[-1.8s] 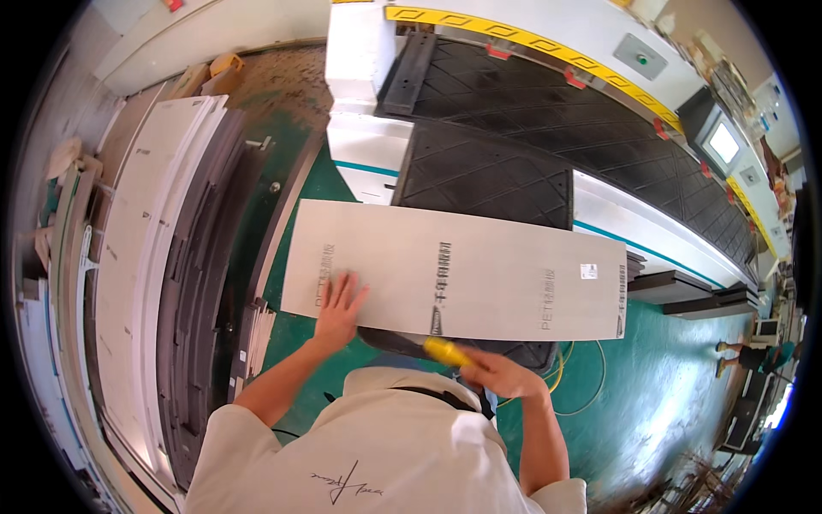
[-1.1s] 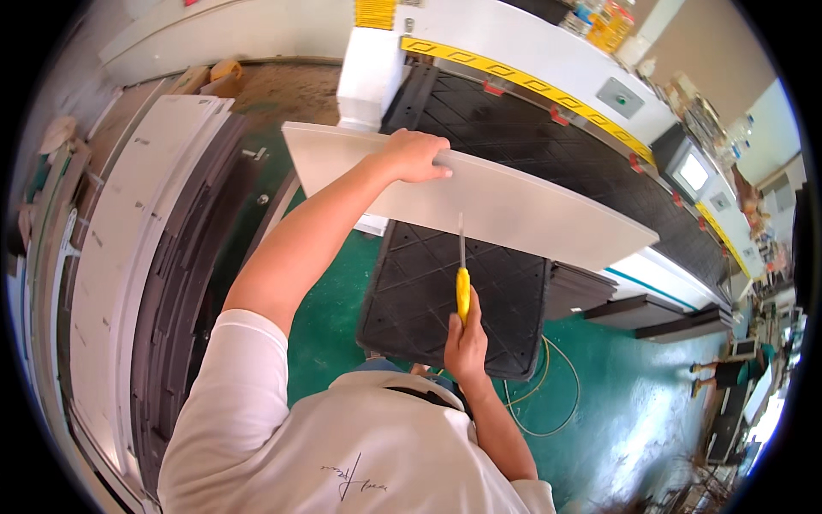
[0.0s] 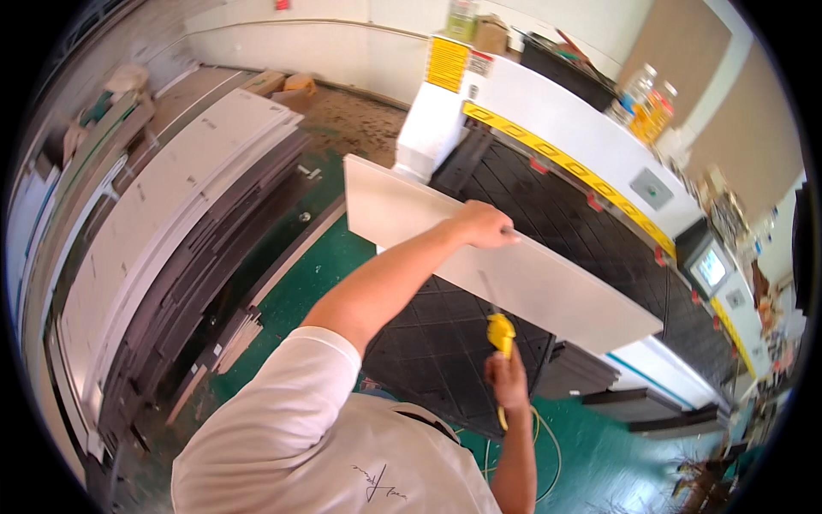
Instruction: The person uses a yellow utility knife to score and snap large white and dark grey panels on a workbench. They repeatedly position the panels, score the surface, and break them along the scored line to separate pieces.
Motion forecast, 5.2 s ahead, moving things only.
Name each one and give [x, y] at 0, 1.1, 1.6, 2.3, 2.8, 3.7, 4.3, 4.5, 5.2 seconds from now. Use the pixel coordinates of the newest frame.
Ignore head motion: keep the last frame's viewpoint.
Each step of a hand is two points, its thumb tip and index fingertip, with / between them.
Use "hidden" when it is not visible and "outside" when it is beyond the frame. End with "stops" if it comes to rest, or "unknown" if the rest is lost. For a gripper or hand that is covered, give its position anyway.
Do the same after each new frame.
light grey PET panel: [495, 263] [453, 325] [449, 331] [454, 334] [458, 344] [473, 350] [471, 351] [472, 349] [463, 353]
yellow air blow gun with hose: [501, 332] [483, 471] [392, 306] [364, 322] [425, 304] [468, 305] stops
small metal scraper blade: hidden hidden hidden [682, 174] [647, 287] [539, 313] [572, 332] [610, 349] [599, 333]
left hand: [513, 241]/[502, 233] [307, 298]/[338, 282] [361, 370]/[367, 343] [375, 341]/[370, 335] [433, 321]/[419, 317] [457, 329]/[467, 299] [459, 319]/[465, 299] stops
right hand: [498, 351]/[497, 338] [495, 482]/[483, 478] [383, 332]/[388, 317] [676, 191]/[680, 181] [660, 279]/[660, 278] [546, 321]/[548, 319] [584, 336]/[585, 336] [607, 349]/[607, 351] [598, 335]/[600, 334]

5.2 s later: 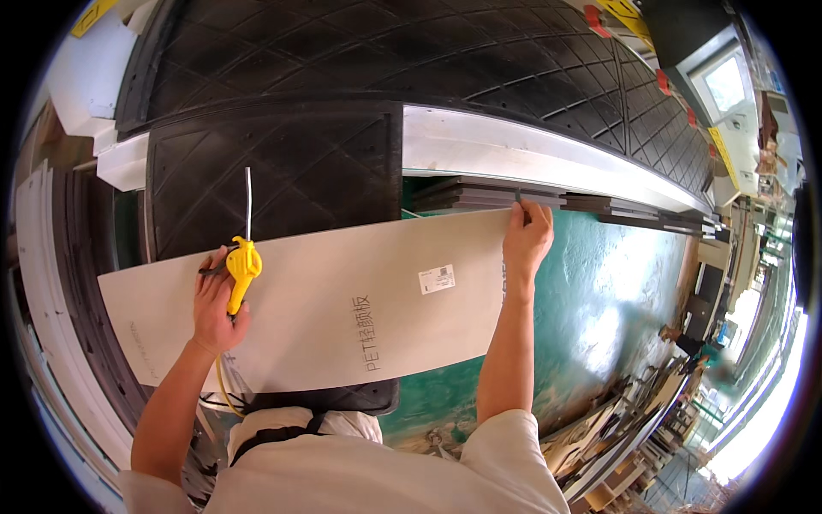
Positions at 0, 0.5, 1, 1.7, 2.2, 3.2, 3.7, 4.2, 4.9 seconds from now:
light grey PET panel: [295, 311] [292, 309] [289, 309] [268, 306] [260, 309] [269, 316] [272, 328] [269, 326] [261, 324]
yellow air blow gun with hose: [243, 266] [245, 261] [251, 258] [79, 337] [115, 333] [120, 337] [106, 348] [100, 347] [106, 342]
small metal scraper blade: [519, 200] [362, 219] [411, 210] [473, 199] hidden hidden [271, 274] [467, 210] [435, 215]
left hand: [238, 304]/[236, 269] [240, 300]/[240, 268] [243, 300]/[244, 266] [93, 332]/[102, 334] [133, 339]/[138, 337] [138, 346]/[143, 341] [127, 351]/[130, 351] [122, 351]/[124, 353] [127, 347]/[131, 344]
right hand: [518, 206]/[521, 202] [377, 227]/[377, 220] [375, 228]/[372, 223] [471, 208]/[475, 207] [230, 237]/[229, 236] [147, 267]/[146, 264] [275, 291]/[276, 282] [459, 222]/[469, 220] [426, 226]/[441, 222]

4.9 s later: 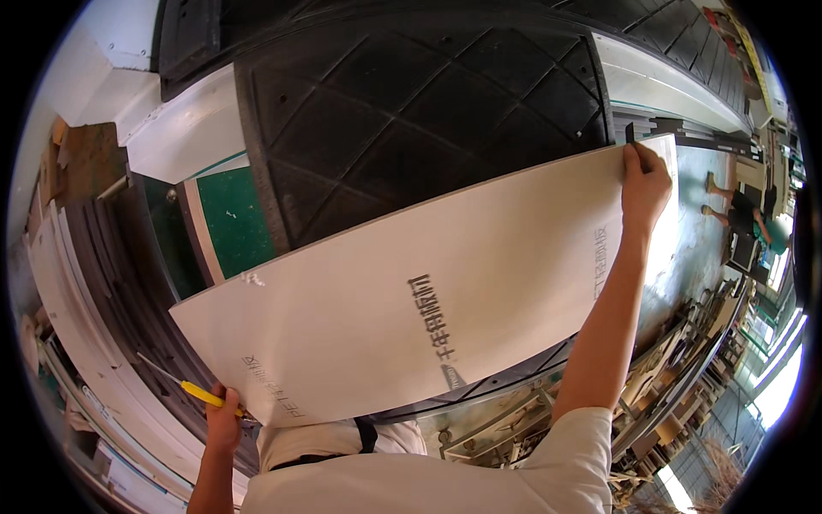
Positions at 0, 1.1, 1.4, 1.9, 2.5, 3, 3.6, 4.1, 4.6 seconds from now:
light grey PET panel: [437, 296] [390, 317] [353, 327] [332, 343] [313, 348] [330, 336] [293, 364] [299, 391] [300, 413]
yellow air blow gun with hose: [199, 392] [222, 382] [229, 376] [210, 346] [196, 334] [270, 398] [270, 416] [295, 431] [313, 427]
left hand: [231, 387]/[235, 380] [253, 390]/[255, 377] [255, 387]/[258, 379] [235, 361]/[245, 341] [243, 365]/[248, 358] [288, 408]/[296, 397] [277, 405]/[286, 389] [309, 428]/[294, 394] [323, 425]/[302, 395]
right hand: [626, 146]/[632, 142] [278, 271]/[271, 262] [348, 221]/[351, 215] [189, 313]/[184, 311] [172, 324]/[171, 322] [185, 299]/[176, 298] [208, 331]/[203, 331] [255, 392]/[251, 392] [252, 389]/[252, 386]

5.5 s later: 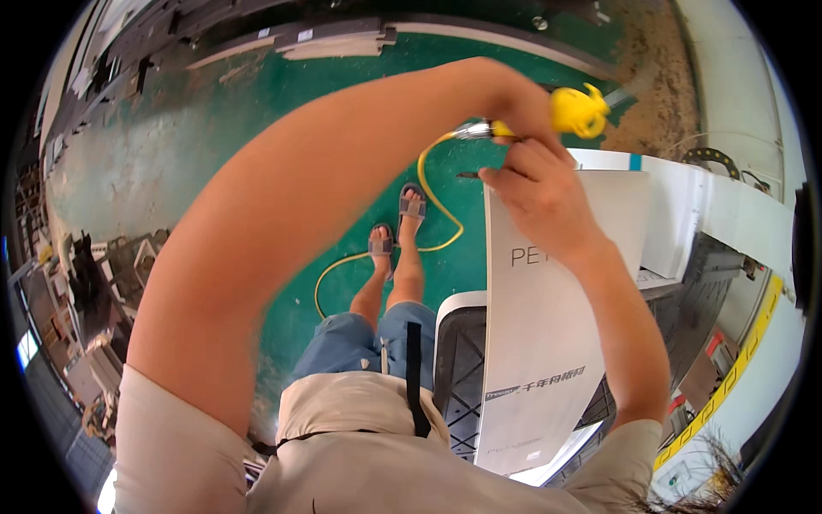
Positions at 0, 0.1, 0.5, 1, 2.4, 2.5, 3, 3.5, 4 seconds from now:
light grey PET panel: [550, 334] [547, 337] [550, 303] [549, 331] [523, 434] [514, 444] [516, 453] [515, 444] [518, 453]
yellow air blow gun with hose: [574, 113] [588, 148] [595, 152] [555, 129] hidden hidden hidden hidden [517, 370]
small metal scraper blade: [471, 175] [465, 177] [468, 196] [470, 219] [472, 439] [470, 456] [495, 352] hidden hidden
left hand: [558, 171]/[533, 156] [561, 189]/[537, 175] [566, 214]/[541, 176] [528, 184]/[510, 171] [524, 291]/[490, 284] [514, 289]/[480, 283] [507, 309]/[475, 320] [516, 308]/[480, 308] [507, 387]/[487, 359]
right hand: [504, 187]/[500, 178] [502, 190]/[496, 180] [498, 323]/[483, 311] [505, 236]/[500, 228] [486, 443]/[481, 441] [483, 459]/[476, 455] [507, 356]/[505, 353] [484, 454]/[475, 452] [495, 423]/[489, 425]

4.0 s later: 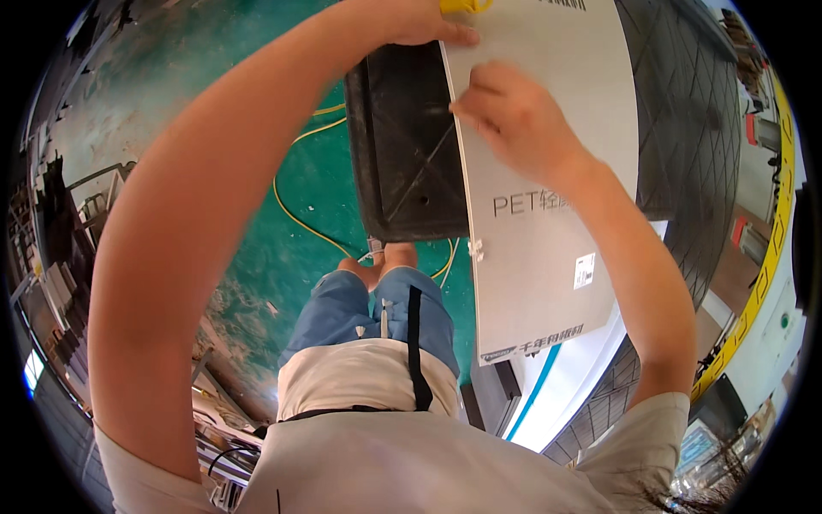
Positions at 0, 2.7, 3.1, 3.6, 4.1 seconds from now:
light grey PET panel: [546, 128] hidden [539, 224] [546, 242] [538, 253]
small metal scraper blade: hidden [508, 358] [618, 308] [613, 309] hidden
right hand: [475, 123]/[460, 113] [514, 369]/[516, 367] [610, 324]/[617, 317] [605, 316]/[610, 310] [561, 348]/[563, 343]

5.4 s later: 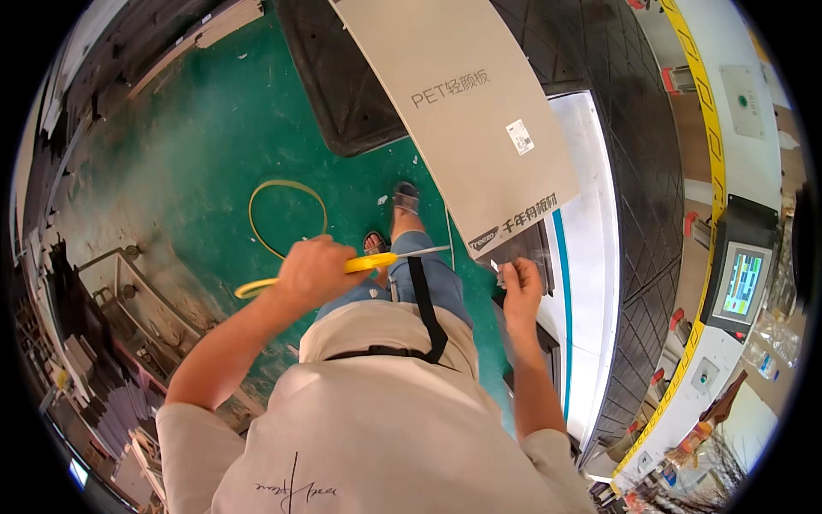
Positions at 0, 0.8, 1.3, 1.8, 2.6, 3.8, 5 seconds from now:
light grey PET panel: [443, 80] [401, 43] [418, 42] [399, 57] [399, 57] [416, 22] [406, 55]
yellow air blow gun with hose: [369, 262] [301, 119] outside outside outside outside outside
small metal scraper blade: [496, 267] [484, 212] [459, 117] hidden hidden hidden hidden
left hand: [360, 273]/[344, 266] [287, 117]/[279, 112] outside outside outside outside outside
right hand: [509, 265]/[507, 264] [474, 211]/[474, 214] [450, 116]/[449, 118] [764, 163]/[764, 168] outside outside/[267, 7] outside/[315, 2]

